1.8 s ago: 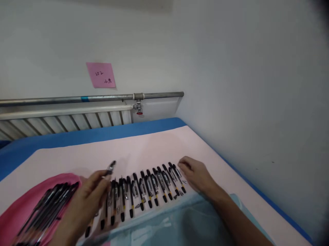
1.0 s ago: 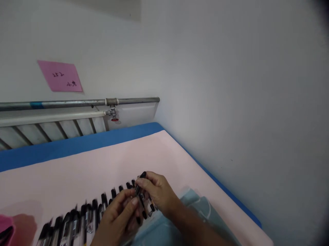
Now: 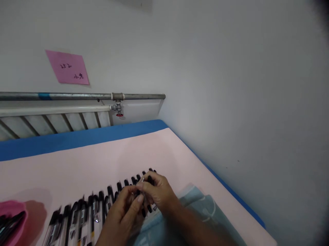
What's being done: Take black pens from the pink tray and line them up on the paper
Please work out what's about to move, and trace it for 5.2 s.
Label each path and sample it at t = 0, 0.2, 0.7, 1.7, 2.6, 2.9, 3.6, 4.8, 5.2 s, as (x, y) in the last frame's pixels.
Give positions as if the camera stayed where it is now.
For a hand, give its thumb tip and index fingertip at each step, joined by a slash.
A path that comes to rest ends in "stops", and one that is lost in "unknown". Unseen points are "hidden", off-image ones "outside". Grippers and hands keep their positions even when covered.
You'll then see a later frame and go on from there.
black pen: (135, 198) (135, 199) (135, 209) (132, 214) (132, 216) (131, 216) (131, 220) (125, 220) (129, 222)
left hand: (143, 194)/(143, 193) (143, 195)/(143, 201) (141, 197)/(145, 209) (139, 190)/(146, 204) (141, 192)/(144, 210) (140, 192)/(142, 203) (142, 193)/(146, 207) (137, 192)/(140, 197) (139, 194)/(141, 202)
right hand: (137, 182)/(142, 186) (137, 186)/(139, 189) (140, 191)/(137, 192) (140, 183)/(137, 183) (138, 185)/(140, 185) (138, 186)/(139, 183) (154, 165)/(155, 166) (137, 184)/(139, 185) (133, 188)/(134, 190)

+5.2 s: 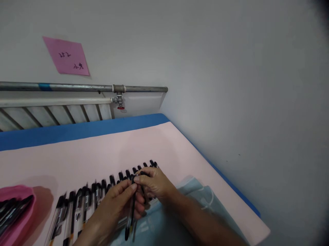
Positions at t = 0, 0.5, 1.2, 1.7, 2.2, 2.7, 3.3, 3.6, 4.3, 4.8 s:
black pen: (131, 206) (158, 168) (162, 168) (162, 169) (163, 172) stops
left hand: (140, 183)/(142, 190) (137, 179)/(141, 183) (140, 181)/(143, 185) (138, 181)/(143, 187) (137, 180)/(141, 184) stops
right hand: (135, 177)/(136, 179) (162, 151)/(164, 152) (158, 155)/(161, 156) (158, 155)/(154, 154) (157, 156)/(153, 157) (161, 155)/(158, 156) (161, 153)/(157, 153) (157, 154)/(153, 154) (173, 176)/(169, 176) (174, 178)/(171, 178)

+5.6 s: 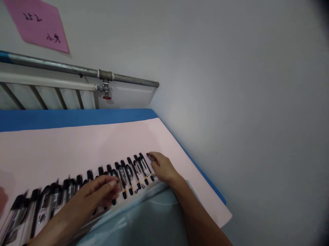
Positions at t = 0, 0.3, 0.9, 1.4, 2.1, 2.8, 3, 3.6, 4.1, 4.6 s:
black pen: hidden hidden hidden outside (52, 180) (109, 179) (110, 184) (110, 182) (108, 183) (107, 185)
left hand: (117, 179)/(119, 181) (116, 179)/(118, 179) outside outside (56, 165)/(61, 171) (115, 172)/(115, 174) (117, 174)/(118, 178) (118, 175)/(118, 183) (117, 175)/(116, 183) (116, 174)/(114, 186)
right hand: (154, 161)/(148, 154) (153, 162)/(148, 160) unknown

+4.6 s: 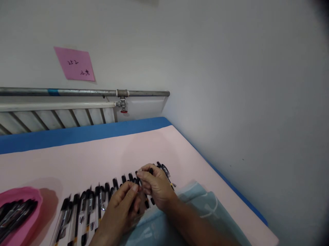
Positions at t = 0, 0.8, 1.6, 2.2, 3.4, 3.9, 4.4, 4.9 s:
black pen: (133, 193) (130, 199) (129, 199) (127, 201) (131, 206) (179, 167) (171, 175) (170, 175)
left hand: (139, 182)/(138, 194) (139, 183)/(139, 192) (138, 182)/(138, 193) (136, 182)/(137, 192) (138, 186)/(140, 195) (136, 185)/(139, 186) (138, 186)/(140, 189) (137, 188)/(139, 190)
right hand: (138, 172)/(143, 173) (139, 172)/(140, 172) (139, 172)/(140, 173) (146, 168)/(147, 167) (133, 179)/(138, 180) (177, 154)/(180, 154) (165, 163)/(167, 164) (170, 163)/(167, 163)

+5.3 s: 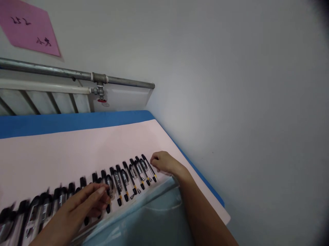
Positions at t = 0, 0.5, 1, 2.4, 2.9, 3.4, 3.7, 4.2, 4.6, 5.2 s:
black pen: hidden hidden hidden hidden hidden hidden (86, 203) (86, 212) (93, 207) (89, 220)
left hand: (106, 188)/(108, 187) (105, 189)/(107, 186) (106, 190)/(106, 189) outside unknown
right hand: (154, 163)/(151, 165) (155, 157)/(150, 158) (157, 166)/(153, 170) (143, 154)/(141, 152) (129, 168)/(125, 169) (125, 169)/(118, 170) (96, 181)/(92, 186) (122, 166)/(124, 163) (105, 179)/(111, 183) (105, 178)/(110, 180)

